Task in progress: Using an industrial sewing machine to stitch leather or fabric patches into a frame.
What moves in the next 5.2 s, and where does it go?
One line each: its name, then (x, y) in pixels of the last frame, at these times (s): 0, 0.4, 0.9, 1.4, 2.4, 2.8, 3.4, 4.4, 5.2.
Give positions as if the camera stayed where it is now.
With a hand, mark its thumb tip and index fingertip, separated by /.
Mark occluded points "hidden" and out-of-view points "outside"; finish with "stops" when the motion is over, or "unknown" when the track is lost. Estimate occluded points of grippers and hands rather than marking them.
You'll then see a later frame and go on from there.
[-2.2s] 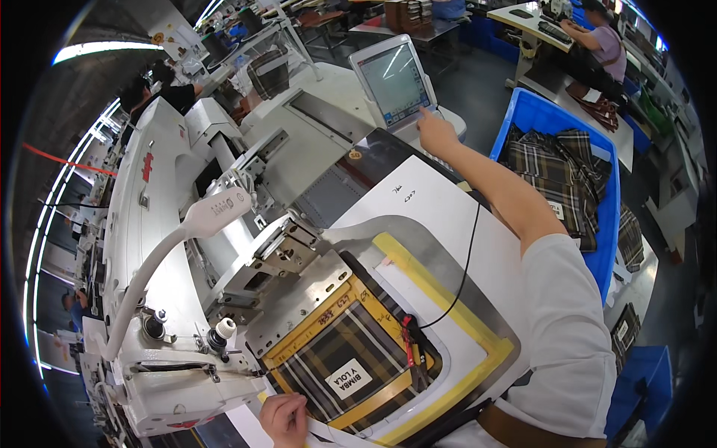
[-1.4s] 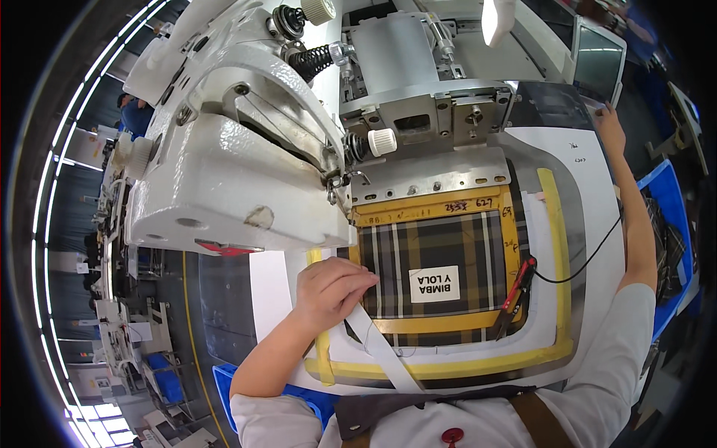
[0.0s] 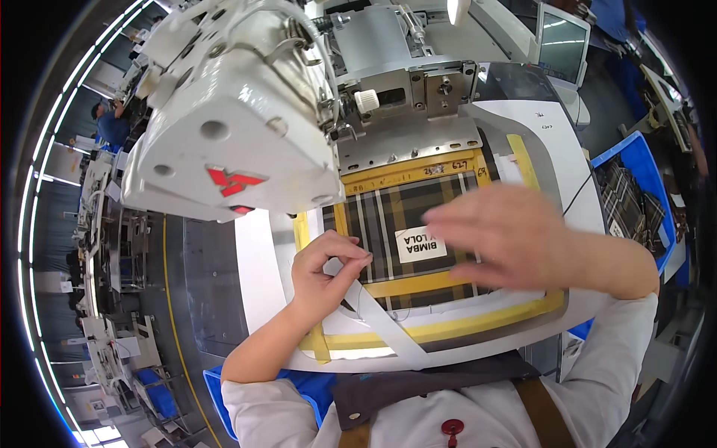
red and black thread snips: (509, 241) (509, 241) (491, 266) (503, 264) hidden hidden (509, 210) stops
left hand: (363, 259)/(360, 256) (376, 262)/(359, 256) (369, 257)/(367, 255) (375, 255)/(373, 252) (380, 258)/(378, 258) (390, 273)/(386, 272) (352, 231)/(348, 229) (330, 190)/(324, 168) (330, 190)/(324, 170)
right hand: (462, 249)/(447, 210) (389, 272)/(384, 253) (484, 250)/(472, 238) (515, 263)/(505, 257) (409, 245)/(423, 253) (469, 241)/(455, 219) (367, 231)/(368, 225) (366, 200)/(369, 190) (364, 201)/(360, 187)

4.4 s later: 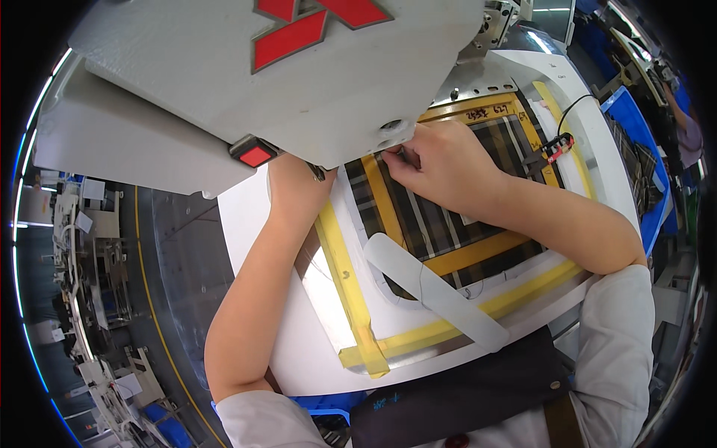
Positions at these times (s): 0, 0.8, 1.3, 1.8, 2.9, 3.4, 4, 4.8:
left hand: (335, 156)/(325, 132) (335, 157)/(325, 134) (335, 160)/(325, 137) (325, 164)/(327, 140) (339, 161)/(344, 137) (303, 137)/(305, 121) (359, 207)/(358, 191) (372, 190)/(367, 183)
right hand: (390, 157)/(392, 145) (388, 158)/(381, 142) (386, 158)/(380, 141) (388, 154)/(391, 145) (386, 157)/(392, 140) (412, 129)/(405, 122) (407, 181)/(412, 173) (398, 182)/(393, 171)

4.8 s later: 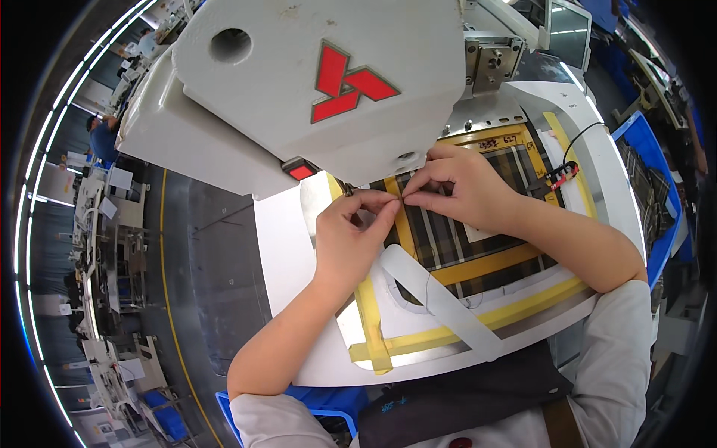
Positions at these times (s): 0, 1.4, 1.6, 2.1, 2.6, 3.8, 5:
left hand: (393, 207)/(388, 201) (394, 203)/(389, 198) (395, 202)/(389, 197) (397, 203)/(391, 198) (397, 201)/(390, 198) (380, 203)/(373, 200) (381, 190)/(366, 171)
right hand: (415, 202)/(412, 192) (415, 174)/(421, 163) (414, 169)/(420, 157) (416, 167)/(422, 156) (412, 169)/(424, 157) (538, 96)/(537, 85) (563, 74)/(557, 65)

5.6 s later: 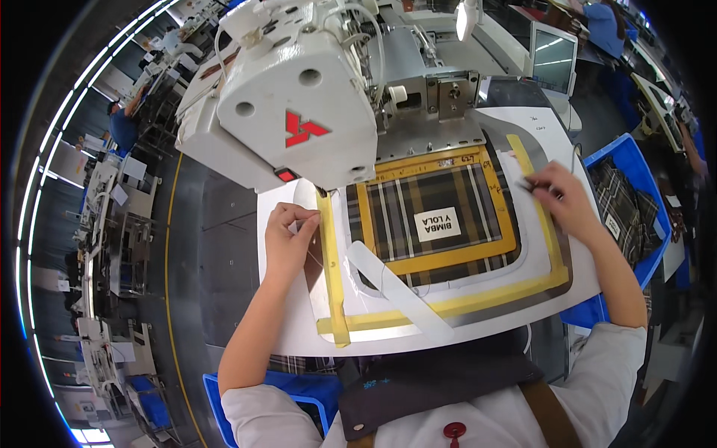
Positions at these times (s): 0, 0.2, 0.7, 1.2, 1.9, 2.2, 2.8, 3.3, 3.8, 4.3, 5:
red and black thread snips: (540, 188) (563, 168) (544, 179) (544, 179) (540, 182) (554, 196) (544, 188) (561, 209) (560, 215) (560, 215) hidden
white flat plastic strip: (400, 292) (400, 292) (400, 292) (400, 292) (407, 302) (413, 296) (435, 361) stops
left hand: (315, 219)/(315, 217) (327, 218)/(324, 213) (366, 194)/(358, 184) (363, 194)/(353, 184) (376, 275)/(375, 255) (389, 292)/(385, 281) (370, 288)/(364, 259) (412, 298)/(420, 249) (388, 302)/(391, 265) (386, 302)/(393, 267) (412, 289)/(406, 259)
right hand: (538, 193)/(530, 178) (558, 172)/(553, 158) (381, 184)/(388, 171) (388, 175)/(386, 168) (546, 194)/(540, 176) (511, 264)/(502, 210) (535, 198)/(533, 187) (572, 188)/(572, 180) (535, 114)/(535, 114) (556, 110)/(552, 103) (625, 213)/(626, 202)

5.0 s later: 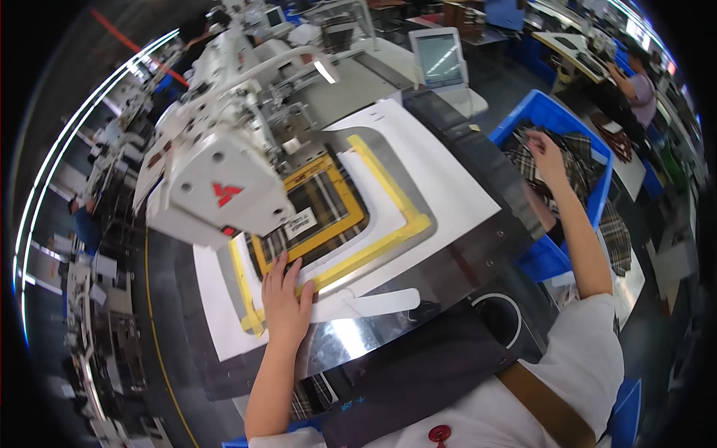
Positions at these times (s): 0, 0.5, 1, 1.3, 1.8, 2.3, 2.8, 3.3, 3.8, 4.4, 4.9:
left hand: (307, 284)/(296, 262) (334, 323)/(320, 296) (320, 324)/(310, 305) (281, 325)/(277, 309) (264, 249)/(265, 235) (267, 249)/(270, 235) (261, 237)/(264, 231) (261, 241)/(266, 231) (264, 243)/(262, 223) (252, 225)/(261, 210) (262, 243)/(265, 224)
right hand: (526, 146)/(525, 136) (456, 205)/(440, 189) (430, 220)/(417, 210) (386, 232)/(374, 225) (299, 273)/(284, 263) (299, 270)/(288, 260) (296, 271)/(285, 261) (299, 272)/(288, 262) (300, 268)/(290, 259) (298, 267)/(292, 257) (291, 254)/(284, 242)

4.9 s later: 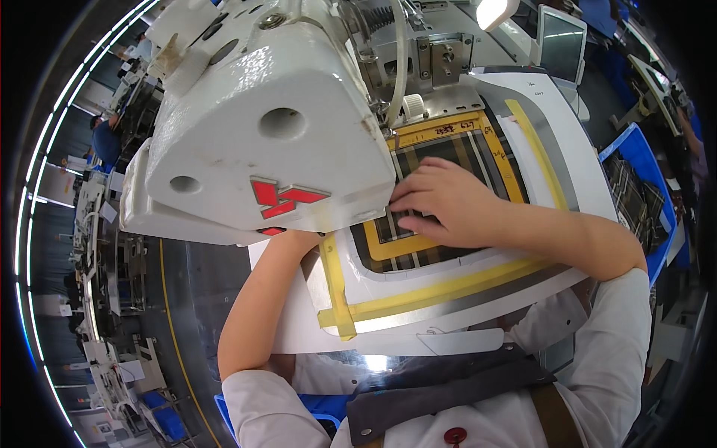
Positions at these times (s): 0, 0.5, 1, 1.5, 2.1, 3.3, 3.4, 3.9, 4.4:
left hand: (349, 195)/(359, 170) (346, 195)/(344, 179) (344, 220)/(337, 198) (407, 235)/(412, 193) (400, 234)/(407, 195) (451, 219)/(448, 176) (452, 216)/(451, 174) (455, 206)/(459, 170) (466, 214)/(475, 183)
right hand: (405, 228)/(396, 208) (407, 206)/(392, 180) (470, 193)/(464, 156) (486, 187)/(480, 155) (487, 187)/(482, 156) (478, 199)/(477, 162) (477, 202)/(474, 164) (479, 207)/(473, 168) (510, 235)/(493, 216)

